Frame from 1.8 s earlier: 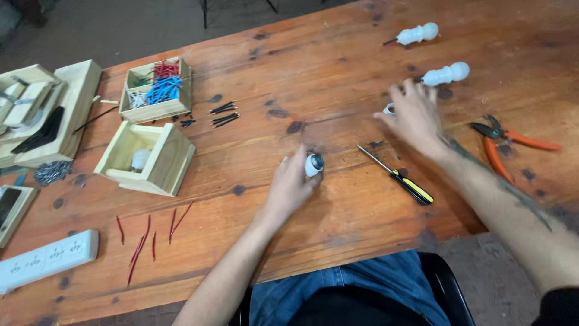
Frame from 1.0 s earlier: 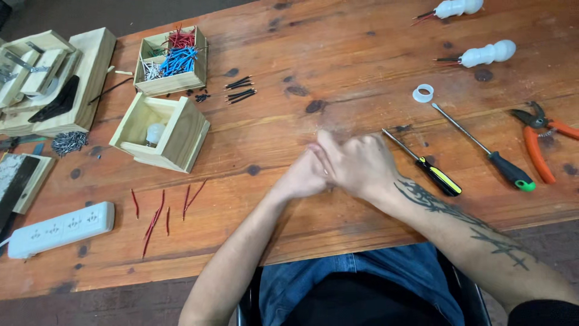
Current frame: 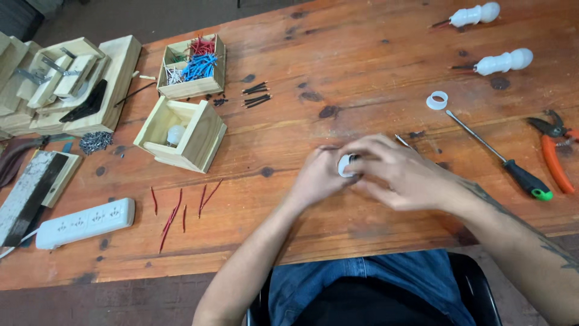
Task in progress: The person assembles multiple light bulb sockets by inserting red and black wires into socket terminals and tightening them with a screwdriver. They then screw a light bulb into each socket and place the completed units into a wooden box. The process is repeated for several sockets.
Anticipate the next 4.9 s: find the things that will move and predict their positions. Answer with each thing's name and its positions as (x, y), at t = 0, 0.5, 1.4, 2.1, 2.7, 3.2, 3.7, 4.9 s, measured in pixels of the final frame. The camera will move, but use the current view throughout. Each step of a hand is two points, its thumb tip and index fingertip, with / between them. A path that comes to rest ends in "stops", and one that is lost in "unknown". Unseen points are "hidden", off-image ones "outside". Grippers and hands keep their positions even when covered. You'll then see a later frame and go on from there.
black and metal socket core: (353, 164) (360, 161) (360, 164) (364, 198) (363, 183) (361, 174) (523, 98) (388, 156)
white socket sleeve: (346, 166) (352, 163) (352, 167) (394, 117) (419, 104) stops
white domed socket cap: hidden hidden hidden (352, 200) (352, 187) (349, 179) (350, 152) (402, 110)
short black wire: hidden hidden hidden hidden hidden hidden (470, 102) (391, 135)
short red wire: hidden hidden hidden hidden hidden hidden (465, 108) (388, 128)
left hand: (357, 177)/(352, 163) (349, 171)/(346, 160) (357, 176)/(348, 161) (369, 230)/(357, 225) (377, 209)/(363, 201) (378, 198)/(375, 193) (372, 156)/(349, 151) (378, 159)/(385, 144)
right hand: (354, 186)/(342, 173) (348, 178)/(352, 148) (356, 177)/(354, 159) (402, 134)/(389, 114) (417, 114)/(414, 99) (362, 183)/(352, 164) (532, 98)/(541, 79) (392, 169)/(398, 159)

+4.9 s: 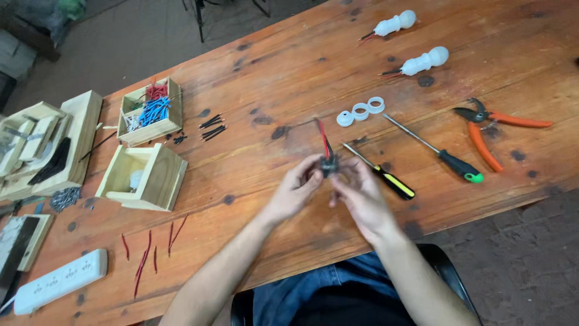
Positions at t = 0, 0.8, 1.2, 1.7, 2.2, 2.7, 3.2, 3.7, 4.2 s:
yellow and black screwdriver: (381, 172) (334, 197) (337, 198) (345, 191) (346, 193) (349, 191) (351, 200) (366, 181) (391, 178)
black and metal socket core: (329, 165) (289, 181) (291, 181) (291, 182) (290, 181) (289, 180) (291, 182) (292, 183) (304, 193)
short black wire: (328, 145) (280, 155) (285, 160) (287, 162) (285, 160) (286, 159) (287, 160) (287, 156) (305, 167)
short red wire: (324, 139) (277, 157) (282, 158) (286, 164) (283, 163) (283, 162) (285, 164) (290, 165) (308, 179)
left hand: (321, 170)/(327, 153) (283, 176)/(289, 170) (290, 178)/(294, 174) (293, 181)/(296, 177) (290, 181)/(295, 177) (291, 180)/(296, 177) (293, 183)/(297, 179) (295, 186)/(299, 183) (311, 199)/(311, 186)
right hand: (333, 176)/(338, 167) (336, 204)/(334, 196) (338, 206)/(335, 196) (354, 201)/(345, 187) (354, 192)/(357, 200) (352, 204)/(352, 187) (346, 211)/(346, 193) (362, 192)/(366, 183) (313, 186)/(311, 174)

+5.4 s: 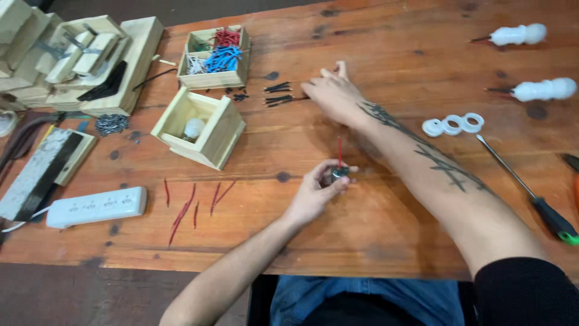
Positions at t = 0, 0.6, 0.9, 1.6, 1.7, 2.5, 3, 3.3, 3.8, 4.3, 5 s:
yellow and black screwdriver: (452, 202) (452, 202) (444, 195) (390, 212) (388, 213) (388, 212) (392, 207) (398, 209) (399, 213) (404, 215) (431, 199)
black and metal socket core: (337, 174) (335, 168) (349, 176) (338, 178) (339, 178) (342, 180) (343, 180) (344, 179) (345, 181) (352, 186) (346, 182)
short black wire: (297, 99) (282, 103) stops
short red wire: (339, 151) (333, 146) (339, 159) (339, 163) (341, 162) (346, 163) (345, 161) (349, 166) (348, 167) (353, 172) (356, 169)
left hand: (350, 180)/(348, 164) (339, 170)/(344, 161) (356, 187)/(350, 171) (353, 177)/(342, 170) (355, 178)/(344, 170) (353, 183)/(347, 172) (351, 189)/(345, 175) (352, 184)/(347, 175) (353, 189)/(347, 177) (360, 193)/(353, 185) (357, 185)/(345, 177)
right hand: (315, 97)/(310, 93) (343, 112)/(339, 96) (434, 214)/(467, 204) (402, 227)/(405, 219) (399, 229)/(402, 220) (411, 214)/(395, 229) (415, 225)/(404, 208) (417, 210)/(417, 240) (415, 214)/(406, 223) (414, 216)/(430, 238) (433, 210)/(443, 201)

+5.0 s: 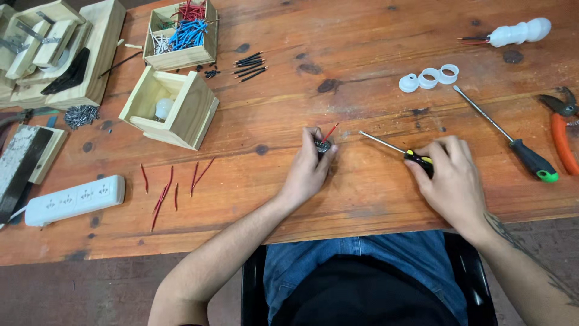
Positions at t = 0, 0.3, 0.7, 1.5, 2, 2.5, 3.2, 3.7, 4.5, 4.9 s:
yellow and black screwdriver: (408, 155) (397, 155) (414, 172) stops
black and metal socket core: (322, 146) (325, 148) (326, 146) (348, 120) (405, 102) (418, 103) stops
short red wire: (331, 132) (335, 137) (346, 133) (433, 130) (444, 131) (448, 126) (205, 152) (198, 167) (189, 187) (189, 187)
left hand: (333, 148)/(321, 142) (336, 151)/(324, 144) (338, 152)/(327, 141) (358, 131)/(350, 112) (418, 118)/(403, 98) (433, 115)/(416, 106) (205, 158)/(208, 150) (185, 179)/(174, 181) (263, 183)/(263, 196) (271, 187)/(274, 187)
right hand: (410, 164)/(419, 154) (373, 156)/(382, 137) (338, 138)/(339, 138) (437, 143)/(440, 143) (449, 143)/(450, 146) (450, 143)/(446, 139) (337, 188)/(338, 173) (383, 187)/(386, 185) (517, 1)/outside outside

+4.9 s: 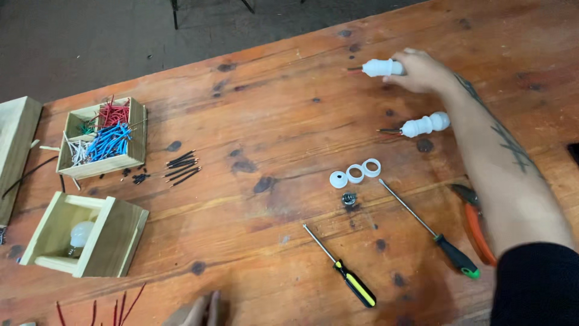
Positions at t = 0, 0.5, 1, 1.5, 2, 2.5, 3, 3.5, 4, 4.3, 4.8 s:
white light bulb: (399, 68) (285, 279) (257, 306) outside outside outside outside outside (162, 270) (64, 220) hidden
white bulb socket with wires: (377, 68) (264, 307) outside outside outside outside outside outside outside (221, 241) hidden
white plastic socket ring: hidden hidden hidden outside outside outside outside outside (219, 320) (241, 215) hidden
left hand: (214, 298)/(218, 296) (281, 293)/(267, 251) (293, 321)/(284, 324) outside outside outside outside outside outside (245, 219)/(254, 215) (254, 202)/(280, 197)
right hand: (384, 81)/(393, 67) (279, 300)/(275, 265) (226, 325)/(251, 310) outside outside outside outside outside (142, 321)/(140, 281) (67, 240)/(32, 217) (90, 211)/(80, 205)

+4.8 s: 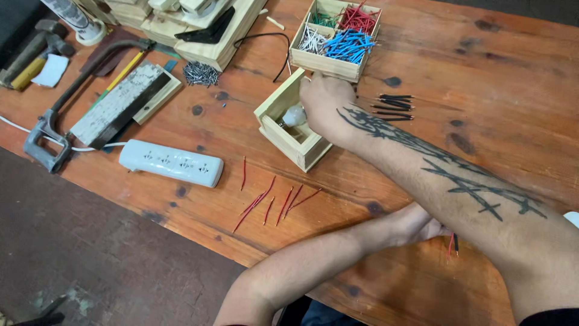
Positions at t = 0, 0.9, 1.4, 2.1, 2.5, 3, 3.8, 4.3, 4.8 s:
white bulb socket with wires: hidden hidden (460, 190) (516, 267) (485, 282) (496, 289) (467, 252) (499, 255) (506, 275)
white plastic socket ring: hidden hidden (471, 182) (555, 289) (544, 297) (528, 309) (551, 197) outside outside
left hand: (448, 188)/(472, 199) (461, 202)/(474, 194) (473, 203)/(475, 184) (483, 268)/(515, 251) (491, 303)/(475, 294) (494, 314)/(482, 307) (484, 276)/(473, 267) (490, 265)/(502, 249) (475, 276)/(465, 265)
right hand: (318, 107)/(314, 97) (314, 107)/(314, 98) (441, 137)/(448, 129) (529, 284)/(555, 274) (515, 290)/(509, 275) (521, 309)/(517, 287) (534, 202)/(552, 179) (497, 265)/(515, 255) (529, 272)/(543, 293)

